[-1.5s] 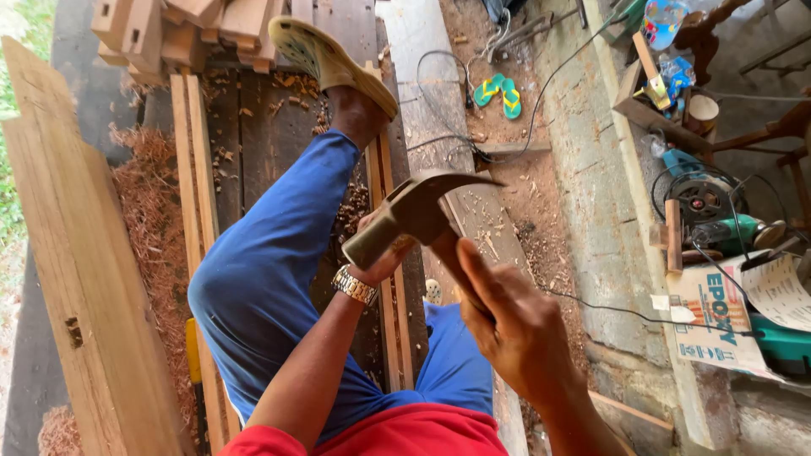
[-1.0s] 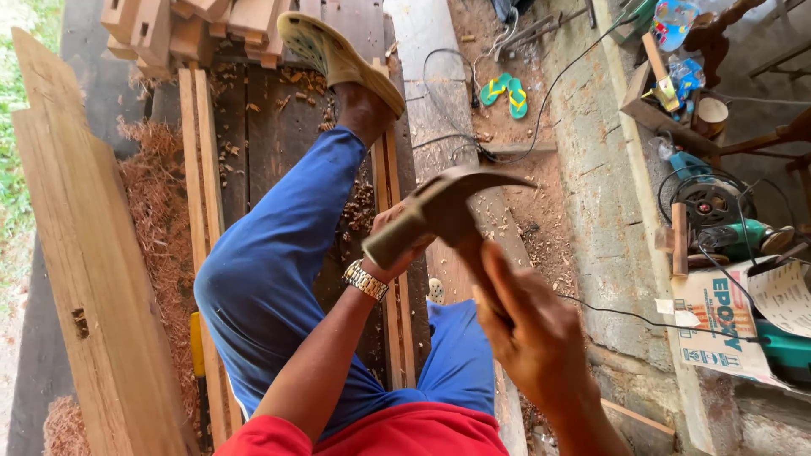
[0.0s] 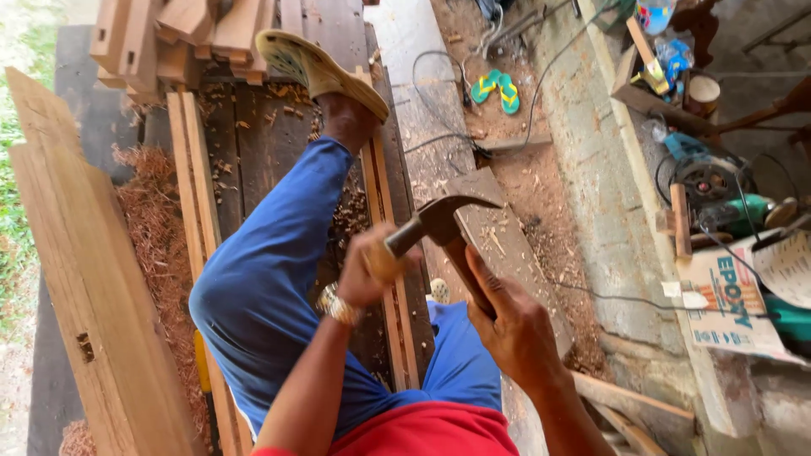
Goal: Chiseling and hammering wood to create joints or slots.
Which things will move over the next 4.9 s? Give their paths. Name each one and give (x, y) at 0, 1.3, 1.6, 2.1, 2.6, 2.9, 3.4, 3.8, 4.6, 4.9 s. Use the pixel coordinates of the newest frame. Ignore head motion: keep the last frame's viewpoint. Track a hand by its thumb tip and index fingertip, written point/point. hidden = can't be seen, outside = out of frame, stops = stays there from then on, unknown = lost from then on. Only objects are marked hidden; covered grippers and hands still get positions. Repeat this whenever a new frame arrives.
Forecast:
claw hammer: (451, 244) (447, 253) (409, 247) (410, 253) (415, 249) (463, 259) (445, 252) (447, 262) (447, 277) (441, 278)
wooden-handled chisel: (383, 261) (370, 234) hidden hidden hidden (392, 238) (386, 233) (380, 281) (369, 234) (375, 243)
left hand: (418, 256)/(410, 251) (391, 236)/(392, 224) (401, 253)/(396, 239) (423, 251)/(425, 236) (433, 254)/(431, 240) (410, 243)/(407, 218) (422, 250)/(401, 216) (409, 277)/(403, 265) (404, 233)/(394, 235) (406, 252)/(400, 239)
right hand: (468, 306)/(476, 248) (467, 313)/(479, 257) (448, 304)/(438, 248) (448, 313)/(436, 256) (451, 306)/(438, 253) (476, 306)/(498, 268) (470, 303)/(476, 260) (462, 314)/(472, 264) (463, 332)/(476, 278) (463, 331)/(471, 280)

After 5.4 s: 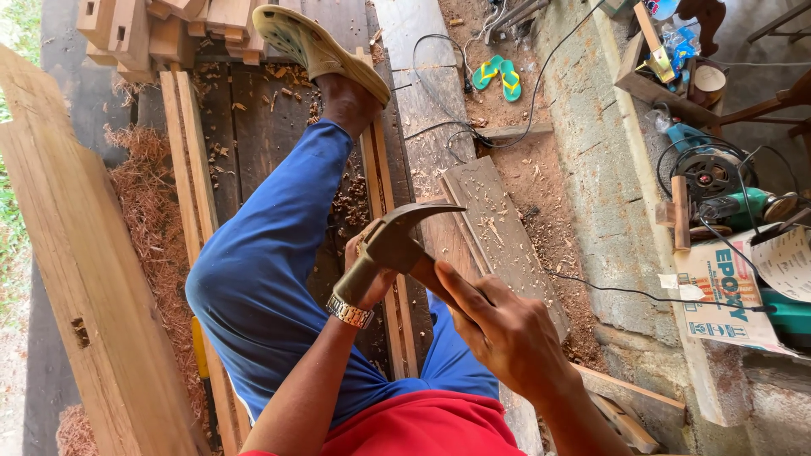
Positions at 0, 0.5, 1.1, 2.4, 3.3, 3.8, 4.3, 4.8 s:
claw hammer: (413, 261) (414, 262) (417, 261) (487, 299) (487, 314) (473, 325) (449, 340) (419, 359)
wooden-handled chisel: hidden hidden hidden (392, 260) (359, 237) (356, 223) stops
left hand: (413, 255)/(401, 230) (425, 258)/(416, 236) (430, 243)/(417, 239) (427, 255)/(410, 252) (371, 218)/(336, 210) (343, 226)/(321, 217) (348, 235)/(335, 231) (343, 225)/(331, 228)
right hand: (450, 313)/(445, 262) (460, 316)/(440, 264) (461, 316)/(446, 261) (473, 320)/(499, 306) (479, 352)/(496, 345) (471, 363)/(486, 341) (460, 384)/(467, 371) (444, 395)/(451, 368)

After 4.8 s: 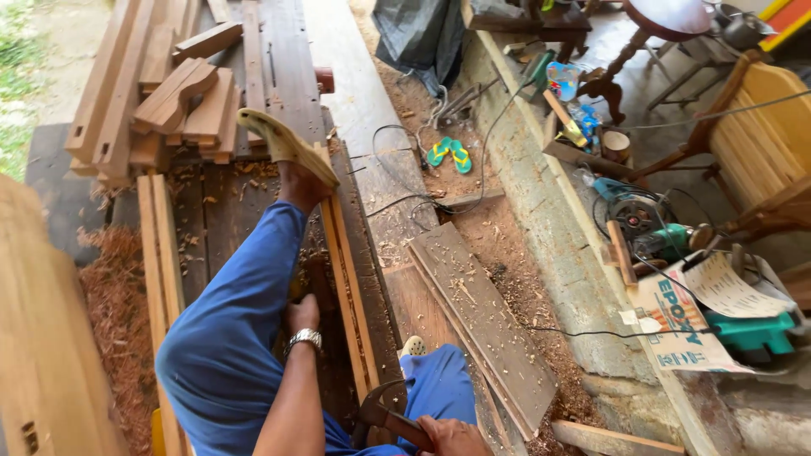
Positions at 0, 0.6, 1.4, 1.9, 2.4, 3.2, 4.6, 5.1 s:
claw hammer: (395, 423) (387, 413) (332, 374) (334, 389) (324, 366) (309, 331) stops
yellow-handled narrow chisel: (299, 284) (341, 277) (360, 389) (396, 414) (437, 385) (390, 421) (373, 378) (386, 362)
left hand: (311, 295)/(299, 300) (361, 286)/(357, 275) (359, 401)/(370, 366) (377, 418)/(388, 378) (370, 351)/(370, 323) (378, 411)/(385, 413) (369, 359)/(378, 364) (382, 364)/(388, 352)
right hand: outside/(426, 427) (411, 443)/(411, 413) (375, 425)/(373, 410) (400, 421)/(396, 397) (441, 388)/(434, 395) (392, 437)/(393, 427) (372, 380)/(373, 373) (389, 383)/(386, 376)

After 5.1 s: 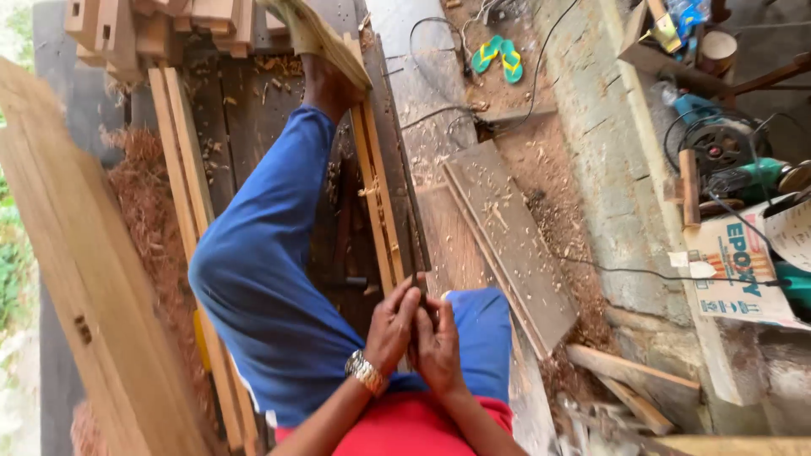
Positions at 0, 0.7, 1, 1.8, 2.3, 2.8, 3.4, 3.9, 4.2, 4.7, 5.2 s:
yellow-handled narrow chisel: (419, 298) (407, 332) (399, 306) (404, 310) (401, 285) (415, 329) (409, 337) (407, 336) (407, 337) (408, 338) (406, 321)
left hand: (416, 300)/(423, 287) (403, 324)/(416, 321) (393, 296)/(406, 292) (400, 299)/(411, 298) (398, 269)/(409, 274) (414, 321)/(422, 315) (411, 337)/(418, 328) (406, 327)/(416, 318) (406, 327)/(417, 323) (404, 321)/(411, 333) (405, 307)/(412, 320)
right hand: (422, 319)/(419, 311) (405, 346)/(407, 342) (397, 313)/(401, 310) (401, 318)/(404, 312) (399, 291)/(399, 290) (419, 347)/(418, 326) (411, 356)/(406, 341) (406, 348)/(406, 329) (402, 349)/(408, 331) (403, 342)/(403, 330) (403, 330)/(404, 312)

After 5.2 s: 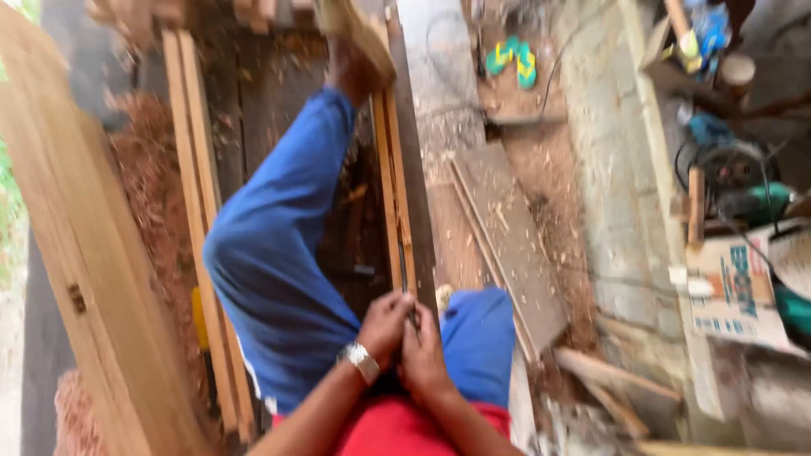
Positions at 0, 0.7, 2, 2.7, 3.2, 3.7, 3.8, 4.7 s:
claw hammer: (348, 246) (348, 246) (348, 246) (348, 246) (348, 246) (352, 222) (351, 229) (451, 377)
yellow-handled narrow chisel: (411, 312) (407, 265) (437, 227) (409, 290) (413, 303) (414, 304) (414, 306) (414, 328)
left hand: (410, 298)/(416, 311) (406, 249)/(410, 260) (444, 227)/(439, 220) (410, 285)/(419, 286) (411, 280)/(417, 283) (368, 236)/(346, 211) (366, 247)/(340, 213) (436, 347)/(452, 333)
right hand: (408, 321)/(409, 303) (402, 271)/(401, 257) (441, 240)/(432, 231) (411, 305)/(414, 292) (414, 317)/(413, 302) (411, 324)/(427, 294) (413, 330)/(428, 303) (450, 342)/(453, 344)

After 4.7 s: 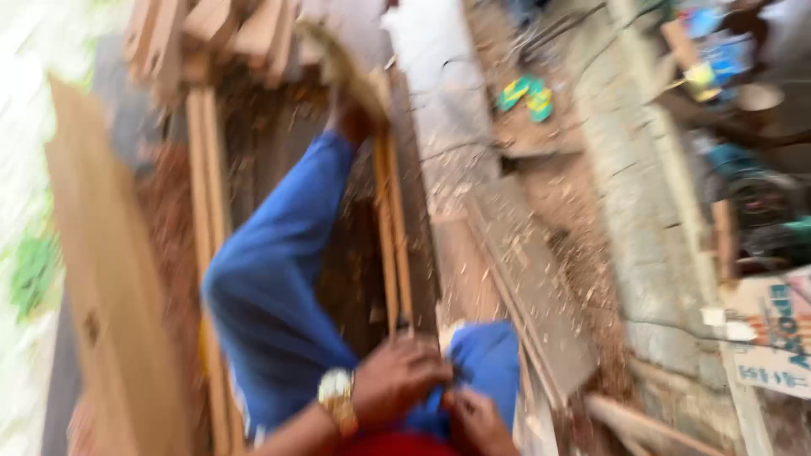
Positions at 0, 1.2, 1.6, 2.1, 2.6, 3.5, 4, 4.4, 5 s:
claw hammer: (450, 380) (454, 388) (451, 341) (457, 343) (452, 364) (444, 340) (438, 317) (438, 327) (451, 338)
yellow-handled narrow chisel: (403, 329) (412, 313) (410, 307) (410, 297) (408, 282) (412, 275) (411, 266) (407, 247) (408, 270)
left hand: (425, 349)/(441, 336) (409, 325)/(422, 312) (413, 312)/(422, 301) (416, 296)/(420, 287) (415, 288)/(419, 282) (412, 290)/(422, 283) (414, 269)/(422, 263) (411, 263)/(419, 256) (412, 282)/(427, 272)
right hand: (449, 345)/(453, 347) (470, 359)/(477, 359) (474, 338)/(482, 341) (457, 349)/(462, 343) (453, 326)/(462, 327) (455, 335)/(464, 333) (462, 300)/(467, 303) (454, 303)/(460, 299) (455, 331)/(467, 331)

